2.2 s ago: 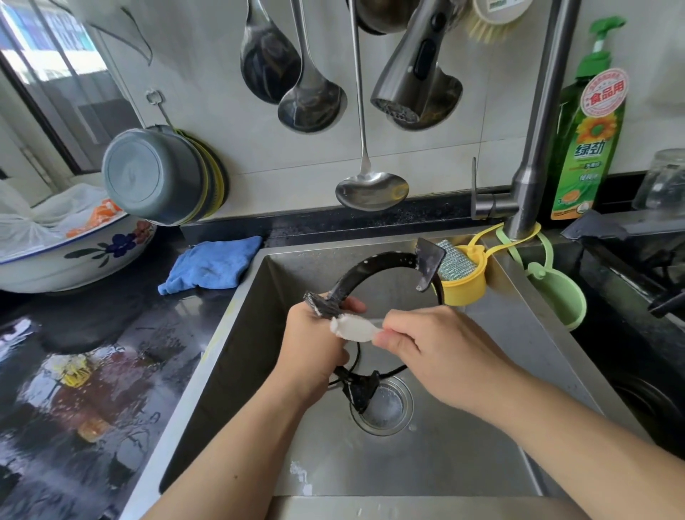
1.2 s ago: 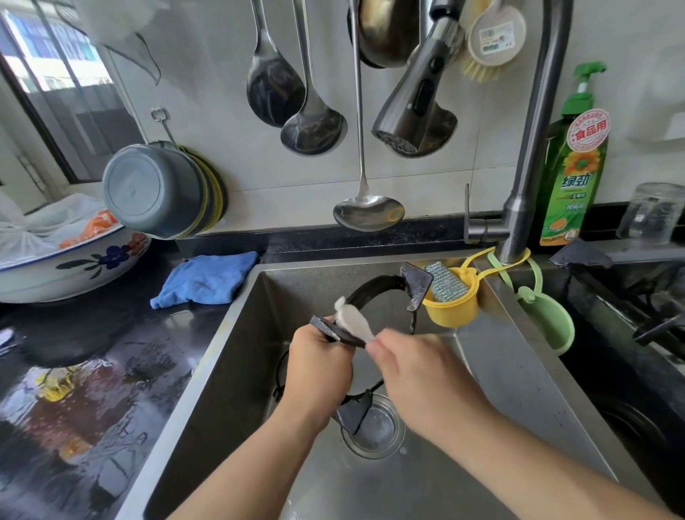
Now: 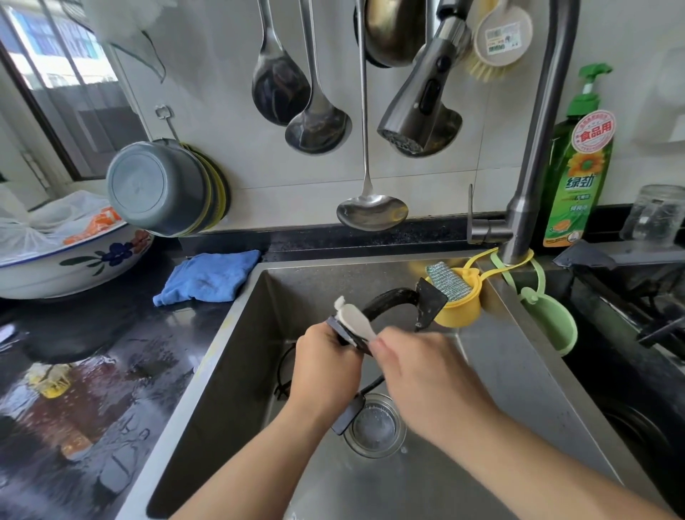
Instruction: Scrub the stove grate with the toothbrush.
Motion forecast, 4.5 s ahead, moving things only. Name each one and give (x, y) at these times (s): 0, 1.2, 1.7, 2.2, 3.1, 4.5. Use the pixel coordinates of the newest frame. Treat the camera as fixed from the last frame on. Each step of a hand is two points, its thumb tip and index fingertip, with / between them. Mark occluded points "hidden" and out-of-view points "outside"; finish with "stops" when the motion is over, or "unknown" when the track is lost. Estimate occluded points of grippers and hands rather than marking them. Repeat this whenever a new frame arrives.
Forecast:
black round stove grate with thick feet: (372, 338) (370, 354) (395, 370) (377, 413) (392, 395) (389, 386)
white toothbrush: (365, 330) (461, 292) (461, 295) (418, 317) (398, 331) (403, 339)
left hand: (353, 347)/(357, 359) (341, 344)/(361, 341) (360, 385)/(340, 313) (368, 367)/(377, 389) (378, 342)/(378, 377) (367, 332)/(371, 366)
right hand: (374, 332)/(402, 364) (457, 284)/(448, 314) (450, 305)/(451, 333) (413, 317)/(428, 355) (410, 329)/(425, 350) (415, 339)/(428, 359)

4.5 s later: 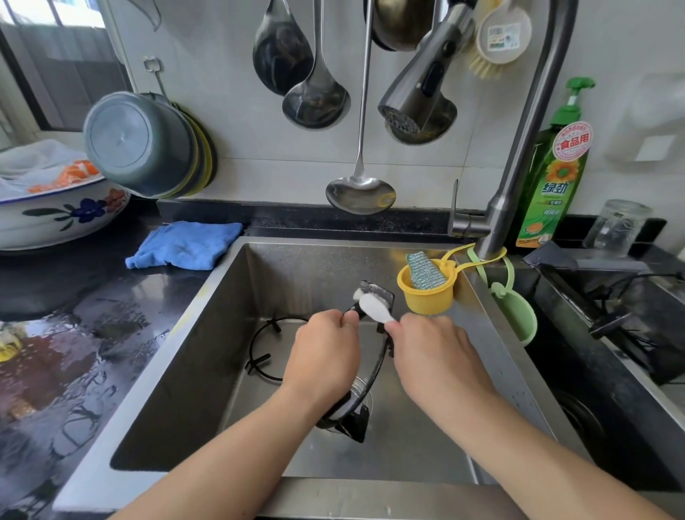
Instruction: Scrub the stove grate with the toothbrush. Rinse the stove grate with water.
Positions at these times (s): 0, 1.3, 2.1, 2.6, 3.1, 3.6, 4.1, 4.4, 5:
black round stove grate with thick feet: (364, 359) (347, 323) (321, 340) (327, 359) (317, 367) (310, 366) (331, 371) (332, 366) (336, 375)
white toothbrush: (382, 314) (421, 300) (427, 233) (402, 273) stops
metal pull-out faucet spray head: (424, 77) (424, 77) (424, 77) (424, 77) (424, 77) (422, 90) (382, 241) (388, 246) (363, 249)
thin metal faucet lever: (455, 201) (455, 201) (455, 201) (455, 201) (440, 202) stops
left hand: (347, 306)/(348, 340) (298, 264)/(287, 311) (301, 284)/(297, 327) (318, 302)/(314, 329) (325, 328)/(342, 326) (323, 340)/(324, 336) (329, 331)/(337, 329) (327, 334)/(337, 338) (338, 342)/(357, 333)
right hand: (393, 315)/(402, 336) (432, 304)/(429, 333) (419, 231)/(421, 240) (422, 232)/(428, 230) (437, 222)/(444, 193) (437, 21)/(431, 45) (389, 203)/(398, 211) (390, 205)/(399, 211) (365, 208)/(369, 209)

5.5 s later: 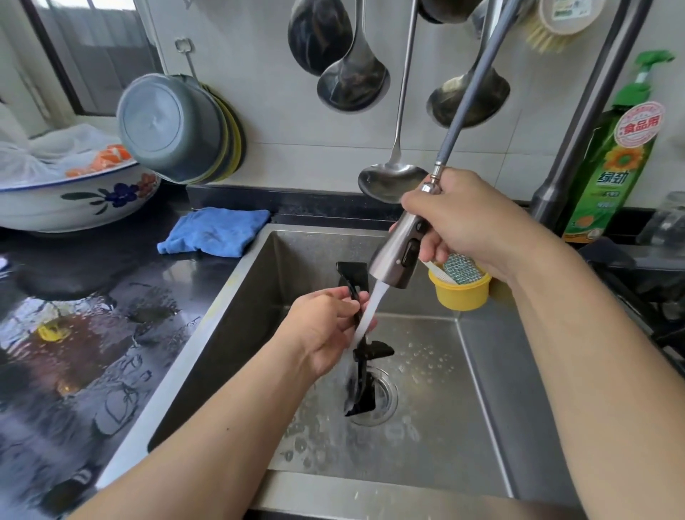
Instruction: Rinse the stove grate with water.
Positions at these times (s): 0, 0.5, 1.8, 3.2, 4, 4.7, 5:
black round stove grate with thick feet: (361, 341) (356, 344) (369, 354) (348, 325) (351, 322) (367, 332) (377, 340)
metal pull-out faucet spray head: (404, 244) (407, 245) (402, 242) (417, 248) (440, 247) (434, 238) (432, 247)
left hand: (357, 315)/(358, 297) (352, 317)/(356, 295) (346, 294)/(352, 322) (290, 289)/(298, 301) (296, 277)/(308, 293) (326, 273)/(335, 298) (386, 340)/(370, 355)
right hand: (405, 198)/(410, 207) (409, 201)/(414, 209) (427, 197)/(430, 207) (427, 203)/(435, 211) (449, 201)/(456, 208) (449, 196)/(453, 203) (440, 202)/(446, 216)

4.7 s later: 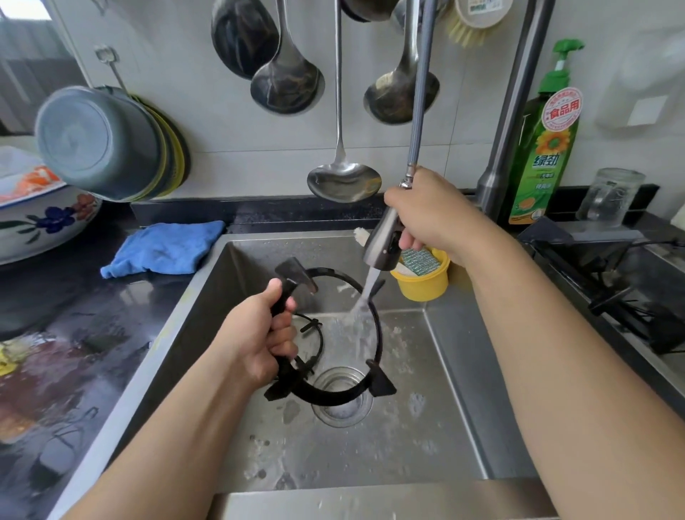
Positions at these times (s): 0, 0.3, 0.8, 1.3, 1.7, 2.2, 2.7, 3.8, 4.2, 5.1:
black round stove grate with thick feet: (329, 335) (338, 342) (373, 402) (330, 394) (378, 341) (373, 359) (369, 367) (333, 306) (347, 296) (335, 307)
metal pull-out faucet spray head: (387, 234) (384, 244) (422, 246) (412, 245) (361, 243) (360, 237) (367, 232) (407, 251) (353, 247) (415, 252)
left hand: (282, 280)/(292, 305) (348, 340)/(333, 358) (355, 387)/(352, 378) (310, 351)/(317, 325) (313, 338)/(328, 335) (309, 335)/(315, 324) (309, 335)/(316, 328) (276, 294)/(277, 284) (283, 298)/(284, 287) (279, 301)/(278, 295)
right hand: (393, 191)/(398, 198) (383, 198)/(392, 212) (413, 199)/(421, 212) (404, 198)/(411, 212) (362, 201)/(363, 208) (371, 193)/(372, 196) (379, 186)/(382, 185) (406, 205)/(415, 215) (358, 204)/(361, 215) (409, 207)/(421, 216)

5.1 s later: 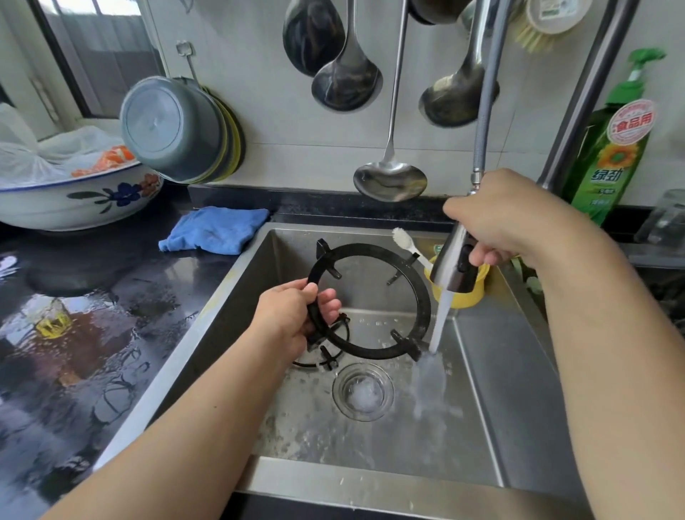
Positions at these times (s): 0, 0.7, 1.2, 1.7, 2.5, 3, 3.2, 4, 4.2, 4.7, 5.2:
black round stove grate with thick feet: (368, 301) (389, 338) (397, 354) (346, 354) (333, 359) (328, 364) (327, 363) (327, 367) (328, 365) (363, 368) (359, 361)
metal pull-out faucet spray head: (458, 254) (441, 235) (398, 234) (417, 233) (450, 71) (450, 71) (450, 71) (454, 68) (453, 135) (417, 175) (423, 182)
left hand: (316, 289)/(315, 283) (329, 311)/(341, 312) (342, 316)/(350, 314) (349, 327)/(343, 317) (339, 312)/(342, 314) (340, 315)/(344, 307) (336, 317)/(347, 309) (340, 313)/(340, 296) (342, 312)/(344, 306) (351, 324)/(367, 320) (365, 308)/(366, 318)
right hand: (456, 209)/(466, 220) (451, 189)/(461, 196) (405, 190)/(410, 199) (436, 173)/(410, 210) (371, 278)/(362, 283) (402, 243)/(392, 246) (455, 103)/(448, 106) (447, 39)/(459, 38) (428, 149)/(446, 117) (413, 162)/(412, 167) (409, 178)/(421, 170)

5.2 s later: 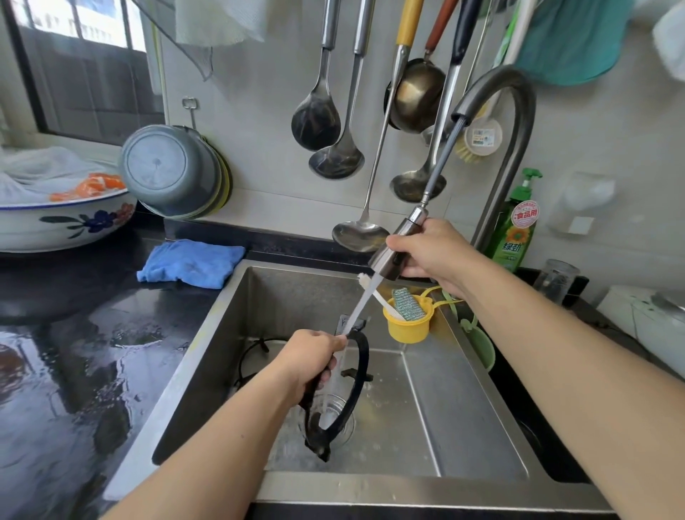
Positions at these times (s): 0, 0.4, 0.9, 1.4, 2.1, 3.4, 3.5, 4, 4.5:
black round stove grate with thick feet: (336, 388) (331, 385) (329, 385) (292, 401) (289, 390) (597, 339) (612, 355) (590, 394) (610, 414)
metal pull-out faucet spray head: (398, 247) (410, 244) (425, 189) (428, 163) stops
thin metal faucet lever: (428, 260) (428, 260) (428, 260) (428, 244) (433, 248) stops
left hand: (342, 342)/(343, 351) (346, 339)/(342, 345) (341, 336)/(340, 342) (302, 344)/(297, 362) (265, 327)/(271, 345) (567, 282)/(542, 291) (584, 303)/(556, 310) (556, 364)/(542, 354) (571, 392)/(554, 381)
right hand: (387, 242)/(394, 236) (390, 257)/(396, 241) (433, 230)/(425, 208) (427, 273)/(422, 267) (417, 275)/(408, 281) outside outside outside outside/(684, 429)

